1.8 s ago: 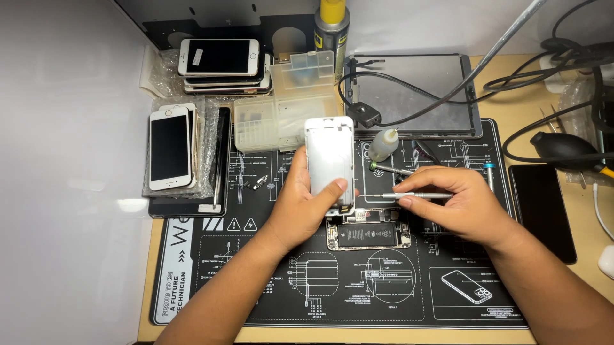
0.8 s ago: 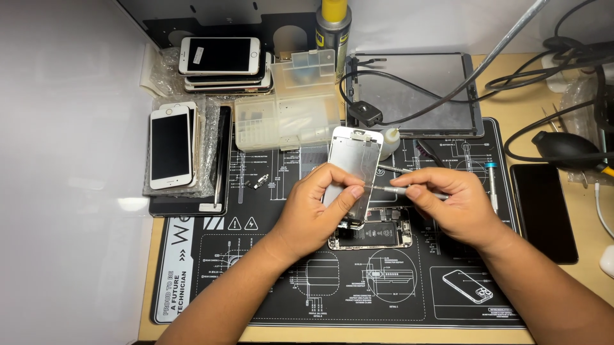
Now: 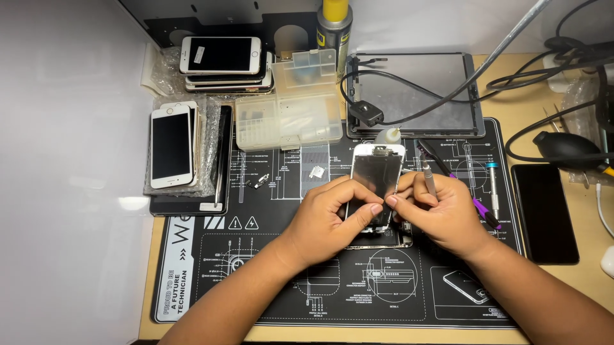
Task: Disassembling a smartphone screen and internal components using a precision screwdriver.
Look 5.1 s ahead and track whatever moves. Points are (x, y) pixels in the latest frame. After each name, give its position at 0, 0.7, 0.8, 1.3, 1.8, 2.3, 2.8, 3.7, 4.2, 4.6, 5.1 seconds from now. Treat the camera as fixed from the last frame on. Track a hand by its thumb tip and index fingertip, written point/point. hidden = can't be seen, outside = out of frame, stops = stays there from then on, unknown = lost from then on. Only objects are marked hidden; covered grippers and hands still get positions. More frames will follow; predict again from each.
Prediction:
white phone screen assembly with metal backplate: (372, 191) (369, 195) (369, 196) (370, 191) (341, 184) (339, 193) stops
silver precision screwdriver with red cap: (431, 189) (428, 189) (429, 190) (434, 188) (428, 195) (421, 206) (424, 196) (419, 198) (420, 200) (422, 203) (426, 200)
left hand: (379, 203)/(378, 202) (279, 141)/(284, 138) (281, 139)/(286, 136) (289, 142)/(295, 127) (337, 167)/(339, 154) (355, 192)/(350, 161) (356, 189)/(349, 159) (358, 190)/(349, 160) (362, 189)/(348, 155) (363, 191)/(350, 162) (364, 195)/(351, 168)
right hand: (390, 199)/(435, 210) (390, 204)/(432, 212) (390, 204)/(434, 212) (395, 199)/(439, 211) (395, 205)/(413, 221) (405, 213)/(392, 197) (409, 203)/(400, 186) (406, 204)/(396, 189) (408, 199)/(394, 195) (401, 204)/(395, 196) (402, 201)/(401, 195)

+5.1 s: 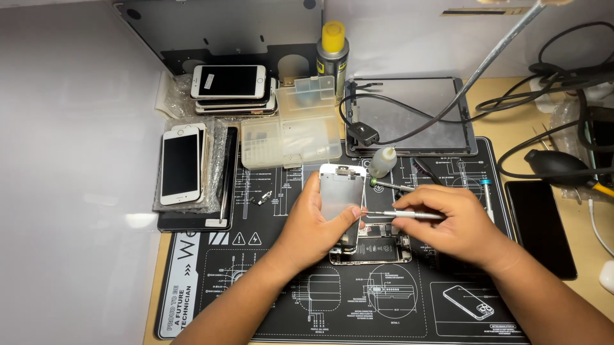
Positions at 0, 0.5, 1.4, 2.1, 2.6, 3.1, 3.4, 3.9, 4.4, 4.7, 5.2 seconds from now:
white phone screen assembly with metal backplate: (341, 208) (340, 210) (339, 207) (339, 207) (340, 206) (348, 214) (346, 212) (363, 214) (370, 214) (367, 217) (368, 219)
silver precision screwdriver with red cap: (420, 215) (421, 215) (419, 212) (420, 211) (423, 207) (420, 210) (424, 208) (415, 199) (420, 202) (418, 205) (419, 207)
left hand: (361, 211)/(349, 185) (363, 208)/(349, 183) (363, 205)/(349, 179) (355, 202)/(343, 179) (337, 203)/(333, 178) (361, 204)/(360, 202) (353, 198)/(354, 196) (370, 209)/(369, 207) (310, 167)/(313, 164) (283, 160)/(285, 160) (281, 160)/(286, 157)
right hand: (397, 216)/(397, 210) (404, 207)/(397, 218) (401, 222)/(393, 208) (403, 210)/(393, 202) (408, 202)/(396, 203) (401, 205)/(390, 205) (404, 213)/(417, 221) (379, 223)/(419, 224) (388, 220)/(428, 224) (386, 222)/(426, 227) (385, 226)/(429, 231)

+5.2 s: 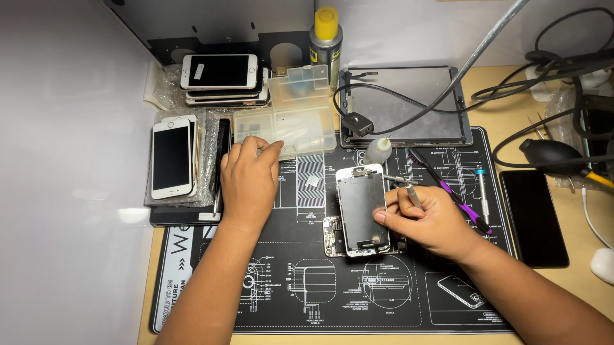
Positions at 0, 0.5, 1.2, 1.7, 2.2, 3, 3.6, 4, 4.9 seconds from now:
white phone screen assembly with metal backplate: (363, 210) (362, 219) (292, 192) (312, 168) (336, 184) (345, 190) stops
silver precision screwdriver with red cap: (414, 197) (410, 203) (410, 202) (417, 209) (438, 197) (415, 230) (408, 233) (400, 237) (405, 234)
left hand: (275, 152)/(279, 149) (343, 216)/(342, 177) (309, 232)/(321, 203) (333, 193)/(339, 171) (355, 211)/(360, 185) (363, 218)/(366, 214) (365, 220)/(365, 209) (360, 217)/(361, 211) (364, 219)/(367, 216)
right hand: (381, 217)/(424, 221) (378, 222)/(421, 226) (415, 201)/(405, 218) (415, 218)/(415, 213) (426, 204)/(441, 193) (398, 238)/(455, 232) (389, 241)/(447, 228) (387, 241)/(418, 241) (402, 242)/(441, 235)

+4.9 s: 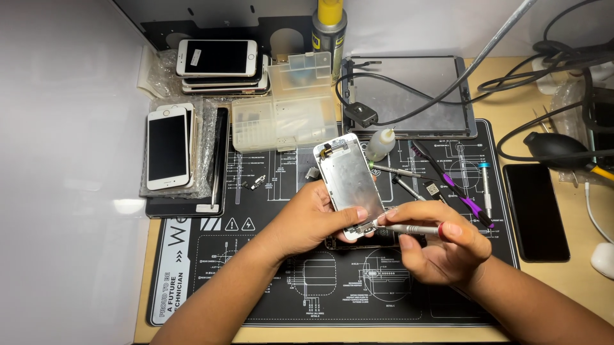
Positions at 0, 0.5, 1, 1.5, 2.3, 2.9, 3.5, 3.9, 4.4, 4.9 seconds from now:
white phone screen assembly with metal backplate: (349, 186) (348, 185) (350, 185) (359, 187) (368, 194) (386, 207) (395, 196) (394, 199) (392, 199) (379, 205)
silver precision screwdriver with red cap: (411, 229) (414, 223) (435, 209) (446, 193) (461, 203) (429, 195) (441, 181) (437, 183) (433, 184) (425, 184)
left hand: (367, 213)/(370, 210) (366, 210)/(371, 207) (363, 210)/(364, 203) (366, 219)/(357, 182) (377, 227)/(377, 220) (383, 246)/(386, 241) (284, 170)/(287, 170) (285, 172)/(289, 174) (286, 159)/(290, 153) (372, 223)/(381, 194)
right hand: (407, 237)/(450, 231) (389, 229)/(450, 220) (412, 220)/(484, 195) (422, 202)/(501, 170) (449, 207)/(536, 180) (416, 193)/(408, 190) (423, 183)/(415, 181) (423, 185)/(415, 184) (421, 186)/(413, 185) (407, 186)/(402, 189)

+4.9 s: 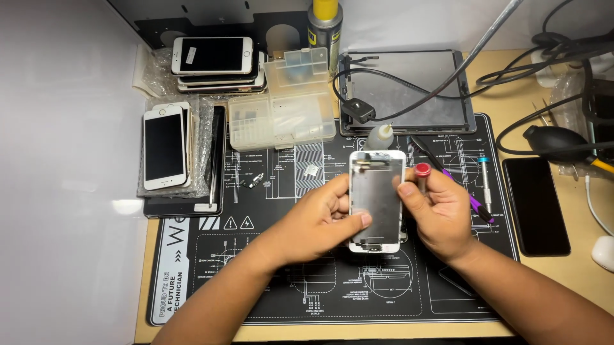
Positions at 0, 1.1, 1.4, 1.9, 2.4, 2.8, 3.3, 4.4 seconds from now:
white phone screen assembly with metal backplate: (376, 201) (347, 184) (347, 186) stops
silver precision screwdriver with red cap: (422, 179) (422, 231) (414, 231) (413, 229) (404, 240) (402, 240) (405, 237) (407, 228)
left hand: (369, 219)/(378, 190) (350, 197)/(344, 172) (351, 198)/(342, 183) (347, 201)/(344, 180) (348, 201)/(345, 181) (353, 199)/(343, 188) stops
right hand: (404, 182)/(400, 184) (455, 222)/(387, 228) (386, 243)/(408, 212) (384, 237)/(468, 218) (375, 239)/(402, 223) (372, 247)/(436, 247) (396, 243)/(440, 246) (393, 236)/(443, 225)

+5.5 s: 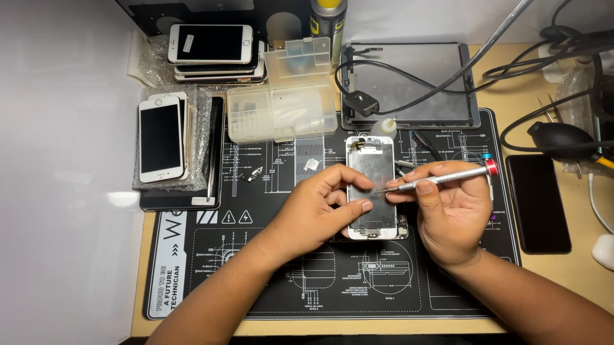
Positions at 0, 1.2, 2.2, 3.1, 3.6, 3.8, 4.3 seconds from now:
white phone screen assembly with metal backplate: (371, 188) (377, 187) (379, 186) (395, 185) (390, 196) stops
silver precision screwdriver with red cap: (436, 179) (427, 188) (429, 185) (451, 204) (445, 209) (443, 206) (440, 205)
left hand: (369, 207)/(367, 190) (357, 200)/(363, 192) (276, 164)/(280, 158) (362, 220)/(358, 195) (322, 245)/(316, 243) (286, 233)/(280, 238) (255, 164)/(256, 161)
right hand: (421, 181)/(436, 172) (400, 181)/(394, 175) (406, 179)/(397, 172) (415, 187)/(410, 179) (413, 193)/(407, 188) stops

